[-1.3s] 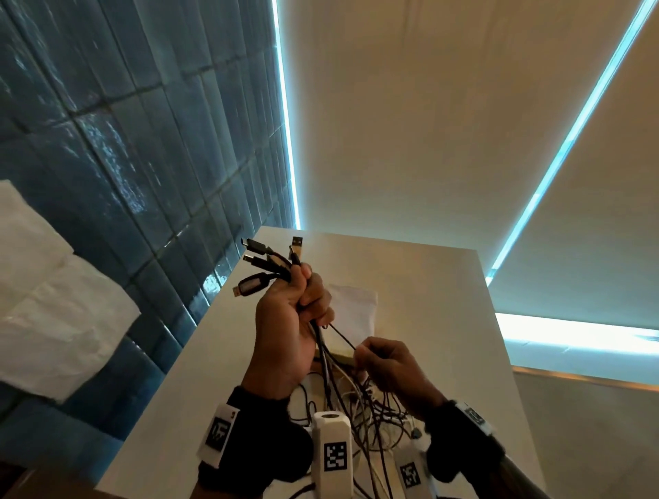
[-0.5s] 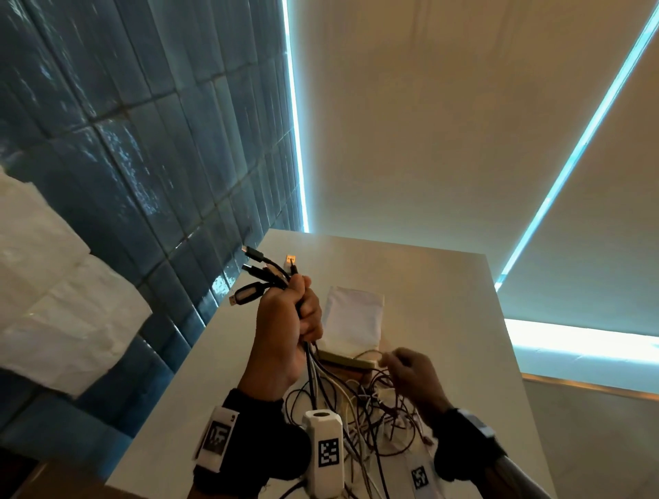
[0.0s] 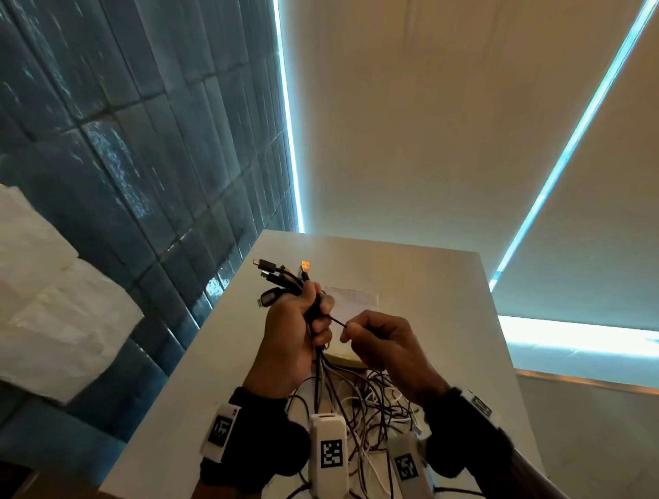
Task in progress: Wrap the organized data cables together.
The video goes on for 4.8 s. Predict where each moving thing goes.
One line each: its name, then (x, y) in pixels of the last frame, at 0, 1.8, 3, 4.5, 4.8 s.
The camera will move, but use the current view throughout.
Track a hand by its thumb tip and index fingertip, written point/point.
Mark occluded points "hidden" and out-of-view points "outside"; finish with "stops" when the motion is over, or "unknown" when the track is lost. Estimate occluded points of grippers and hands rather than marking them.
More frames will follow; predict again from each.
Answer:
bundle of data cables: (307, 306) (319, 302) hidden (277, 299) (302, 304)
left hand: (310, 282)/(320, 293) (324, 287)/(337, 305) unknown
right hand: (350, 325)/(346, 339) (413, 365)/(412, 384) unknown

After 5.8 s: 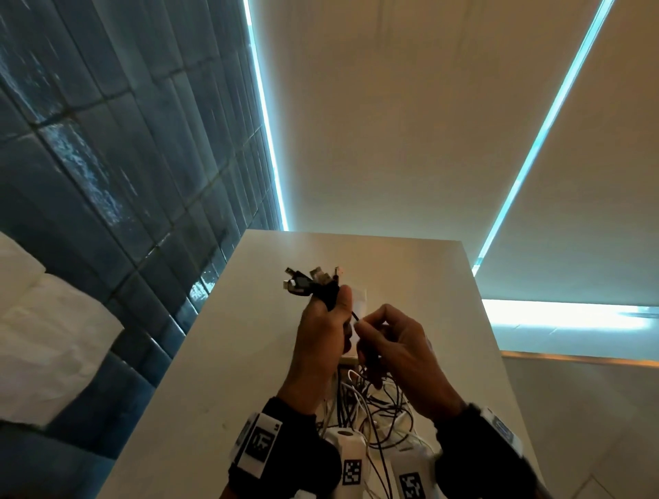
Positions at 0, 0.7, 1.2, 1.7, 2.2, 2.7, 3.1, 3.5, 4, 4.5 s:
bundle of data cables: (329, 303) (302, 304) (283, 300) (289, 306) (293, 307) (274, 306) (267, 305) (299, 315) (272, 306) (268, 309)
black USB cable: (358, 321) (350, 364) (347, 361) (355, 296) (342, 350) (340, 355) (351, 346) (328, 333) (334, 352) (342, 360)
left hand: (347, 287)/(355, 299) (311, 282)/(309, 313) (288, 276)/(292, 303) (288, 280)/(300, 303) (289, 276)/(302, 301) (277, 279)/(285, 302) (271, 278)/(277, 297) (299, 289)/(319, 295) (276, 279)/(282, 301) (273, 281)/(279, 306)
right hand: (360, 323)/(361, 332) (354, 361)/(364, 380) (363, 366)/(370, 384) (371, 307)/(366, 323) (346, 350)/(352, 369) (350, 357)/(356, 374) (376, 345)/(376, 361) (342, 323)/(341, 343) (341, 353)/(343, 370) (355, 362)/(358, 379)

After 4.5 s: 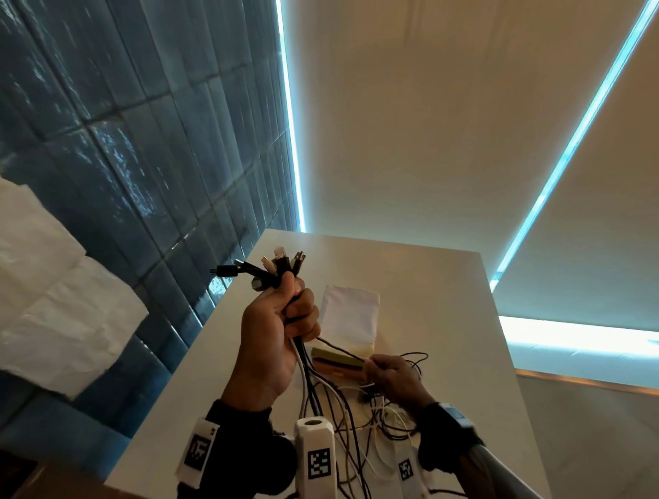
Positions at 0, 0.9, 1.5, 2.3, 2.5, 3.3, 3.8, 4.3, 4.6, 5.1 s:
bundle of data cables: (286, 299) (295, 296) (291, 292) (290, 300) (293, 305) (289, 304) (283, 305) (278, 302) (269, 301) (294, 303)
black USB cable: (353, 356) (350, 346) (360, 338) (340, 343) (344, 345) (359, 300) (329, 340) (339, 353) (346, 330) (335, 326)
left hand: (293, 274)/(297, 297) (299, 270)/(305, 290) (293, 268)/(299, 287) (285, 273)/(297, 289) (287, 276)/(297, 295) (290, 282)/(297, 297) (276, 276)/(286, 294) (277, 272)/(283, 295) (274, 275)/(278, 294) (291, 278)/(304, 291)
right hand: (365, 362)/(367, 379) (356, 351)/(358, 369) (378, 342)/(373, 358) (346, 346)/(349, 366) (351, 351)/(354, 371) (382, 311)/(374, 324) (337, 346)/(339, 365) (352, 361)/(355, 378) (369, 340)/(368, 354) (342, 330)/(341, 347)

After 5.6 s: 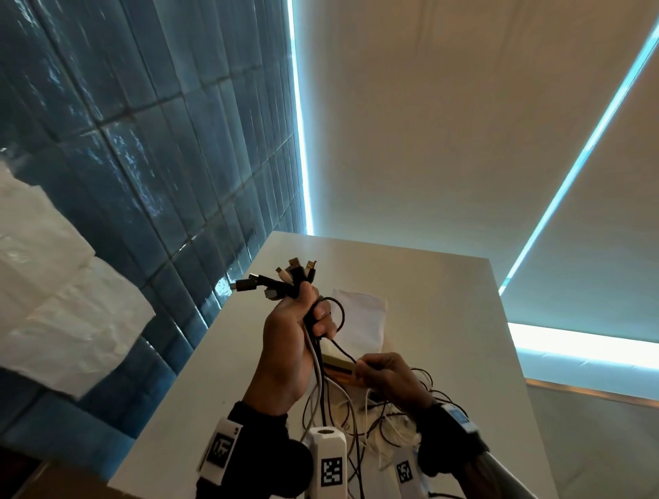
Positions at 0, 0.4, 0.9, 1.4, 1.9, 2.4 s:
bundle of data cables: (307, 310) (289, 305) (318, 317) (328, 310) (313, 310) (310, 307)
black USB cable: (348, 355) (351, 361) (356, 294) (361, 339) (356, 352) (361, 350)
left hand: (306, 282)/(312, 302) (291, 280)/(295, 299) (318, 292)/(333, 297) (325, 282)/(335, 301) (314, 286)/(319, 304) (310, 283)/(317, 302)
right hand: (355, 363)/(355, 379) (364, 372)/(365, 389) (370, 305)/(366, 314) (366, 347)/(364, 363) (364, 363)/(363, 376) (374, 361)/(375, 373)

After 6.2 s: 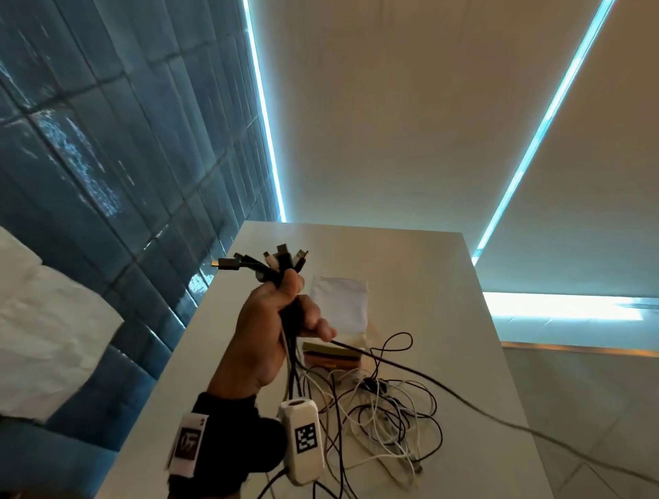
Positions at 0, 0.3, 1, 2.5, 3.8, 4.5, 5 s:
bundle of data cables: hidden hidden (309, 303) hidden (309, 294) (285, 285) (270, 284)
white data cable: (383, 437) (383, 437) (383, 437) hidden (349, 329) (323, 326) (330, 341)

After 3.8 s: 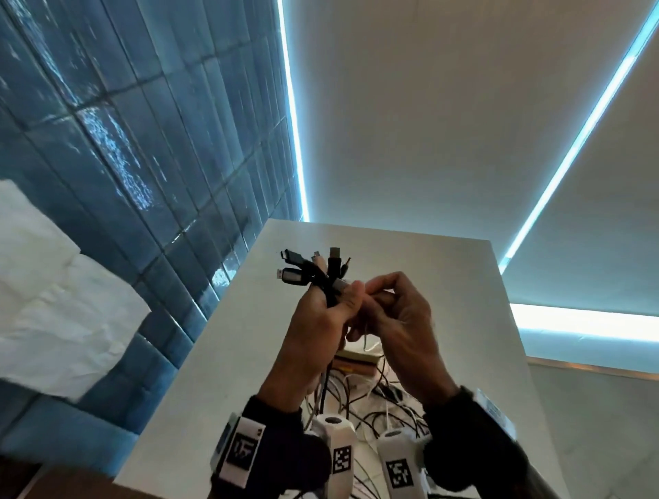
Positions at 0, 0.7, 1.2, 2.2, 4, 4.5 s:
bundle of data cables: (329, 298) (306, 288) (291, 286) (299, 291) (333, 291) (310, 293)
white data cable: (368, 334) (341, 330) (348, 344) (379, 392) hidden hidden
left hand: (358, 283)/(360, 299) (302, 250)/(318, 287) (292, 252)/(297, 284) (310, 268)/(318, 302) (337, 252)/(342, 278) (315, 253)/(321, 282)
right hand: (360, 294)/(363, 295) (351, 330)/(355, 354) (366, 354)/(373, 376) (390, 402)/(396, 430) (489, 431)/(454, 379) (470, 415)/(475, 472)

